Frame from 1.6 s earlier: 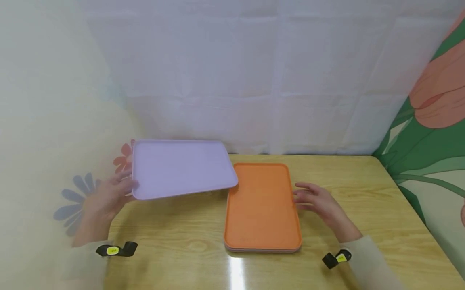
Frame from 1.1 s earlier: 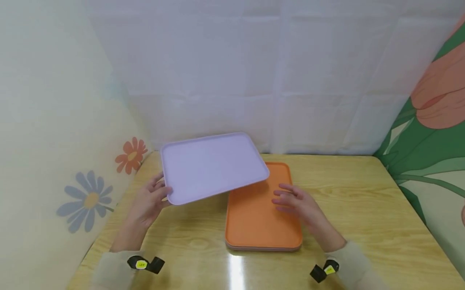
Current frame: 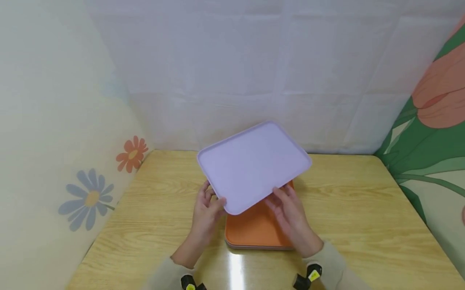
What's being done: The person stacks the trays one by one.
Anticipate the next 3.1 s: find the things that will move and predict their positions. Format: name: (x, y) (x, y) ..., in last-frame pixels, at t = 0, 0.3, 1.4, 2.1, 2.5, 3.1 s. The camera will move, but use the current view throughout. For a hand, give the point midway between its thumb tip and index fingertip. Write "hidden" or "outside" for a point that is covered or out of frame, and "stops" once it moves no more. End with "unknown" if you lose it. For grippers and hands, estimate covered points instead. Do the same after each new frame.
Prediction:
purple tray: (254, 166) (253, 168) (261, 194) (262, 195) stops
left hand: (204, 188) (204, 189) (212, 179) (215, 182) (216, 184) (217, 186)
right hand: (259, 183) (263, 181) (278, 185) stops

